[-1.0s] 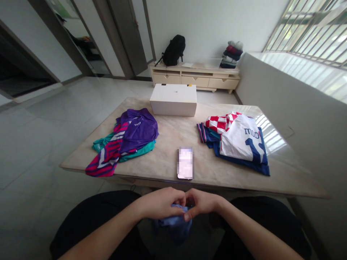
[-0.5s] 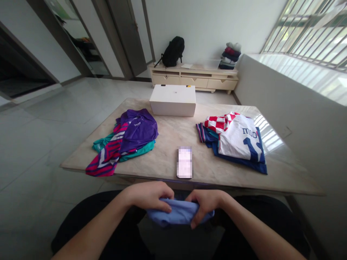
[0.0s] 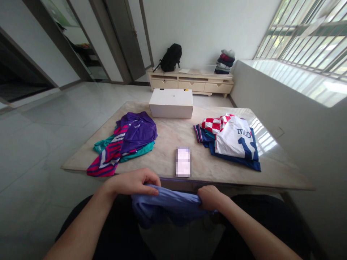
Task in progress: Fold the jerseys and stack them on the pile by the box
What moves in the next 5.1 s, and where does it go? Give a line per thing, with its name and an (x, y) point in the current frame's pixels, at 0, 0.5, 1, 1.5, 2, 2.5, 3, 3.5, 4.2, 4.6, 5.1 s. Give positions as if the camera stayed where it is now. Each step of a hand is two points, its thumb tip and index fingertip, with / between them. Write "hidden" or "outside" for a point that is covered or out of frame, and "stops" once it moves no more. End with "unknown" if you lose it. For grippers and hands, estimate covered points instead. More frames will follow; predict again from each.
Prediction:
light lavender-blue jersey: (172, 206) (192, 204) (205, 200) (213, 234) (223, 231) (226, 229) (219, 214) (197, 239) (202, 254) (195, 235) (197, 234)
left hand: (160, 195)/(158, 196) (150, 208)/(145, 207) (138, 197)/(142, 197) (141, 192)/(145, 189) (215, 252)/(212, 236) (202, 233)/(209, 234) (170, 207)/(177, 199) (195, 232)/(201, 229) (178, 256)/(174, 255) (158, 215)/(161, 223) (161, 219)/(166, 220)
right hand: (203, 208)/(202, 203) (241, 191)/(233, 186) (286, 189)/(274, 178) (282, 259)/(278, 250) (230, 238)/(223, 224) (236, 245)/(232, 228) (267, 221)/(259, 214) outside/(210, 222) (224, 225)/(219, 221) (240, 217)/(235, 211) (233, 209)/(230, 205)

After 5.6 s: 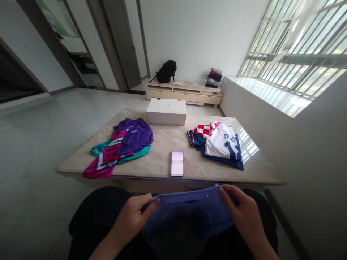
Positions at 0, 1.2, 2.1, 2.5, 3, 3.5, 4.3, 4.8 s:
light lavender-blue jersey: (188, 211) (182, 214) (184, 226) (180, 228) (177, 231) (178, 228) (180, 227) (186, 225)
left hand: (159, 200)/(147, 215) (183, 216)/(183, 223) (178, 220)/(180, 221) (177, 223)/(180, 225) (173, 223)/(177, 227) (174, 223)/(177, 223) (168, 213)/(172, 212) (167, 219)/(169, 208)
right hand: (219, 191)/(218, 190) (194, 208)/(188, 199) (191, 225)/(191, 212) (185, 234)/(182, 228) (187, 237)/(182, 225) (178, 242)/(176, 233) (196, 229)/(201, 227) (204, 230)/(211, 230)

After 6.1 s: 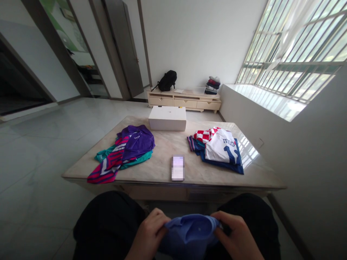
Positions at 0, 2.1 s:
light lavender-blue jersey: (190, 234) (210, 163)
left hand: (172, 225)/(173, 231) (208, 140)/(209, 140)
right hand: (210, 227)/(207, 230) (239, 140)/(238, 144)

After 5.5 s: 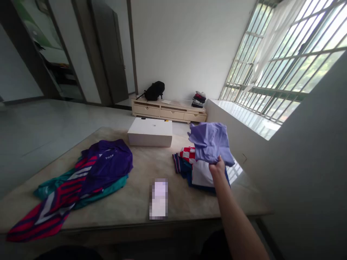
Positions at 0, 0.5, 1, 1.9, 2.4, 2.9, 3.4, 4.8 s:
light lavender-blue jersey: (211, 143) (210, 162) (210, 163) (209, 167) stops
dark purple sports garment: (105, 165) (105, 165) (105, 165) (105, 165) (108, 166) (108, 166) (108, 165) outside
right hand: (220, 149)/(215, 147) (212, 167)/(211, 167) (202, 165)/(200, 165) (194, 188)/(192, 187) (188, 184)/(187, 183) (172, 201)/(170, 200) (169, 206)/(165, 206) outside

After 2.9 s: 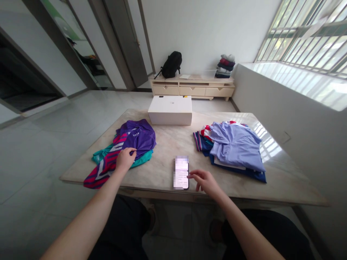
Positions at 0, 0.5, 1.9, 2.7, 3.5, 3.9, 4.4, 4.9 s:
dark purple sports garment: (135, 141) (134, 140) (158, 226) (175, 222) (182, 217) (175, 218) (173, 216) (175, 213)
left hand: (135, 152)/(136, 151) (135, 151)/(137, 151) outside (169, 232)/(180, 206) (169, 212)/(166, 211) (170, 222)/(168, 220) (177, 202)/(172, 205) (167, 212)/(172, 208)
right hand: (193, 175)/(191, 174) (190, 179)/(187, 178) (154, 222)/(147, 230) (168, 222)/(164, 213) (175, 225)/(176, 214) (179, 225)/(170, 210) (171, 212)/(169, 210) (174, 231)/(170, 219)

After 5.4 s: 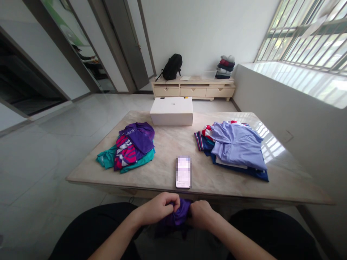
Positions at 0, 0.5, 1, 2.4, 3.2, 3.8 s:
dark purple sports garment: (176, 215) (175, 215) (178, 212) (165, 204) (160, 199) (162, 199)
left hand: (171, 211)/(174, 212) (181, 202)/(182, 206) (167, 188)/(172, 192) (139, 171)/(144, 174) (143, 172)/(147, 175) (147, 172)/(150, 175)
right hand: (186, 219)/(190, 217) (178, 215)/(176, 211) (175, 214)/(180, 213) (191, 211)/(189, 212) (192, 195)/(187, 191) (198, 193)/(189, 190)

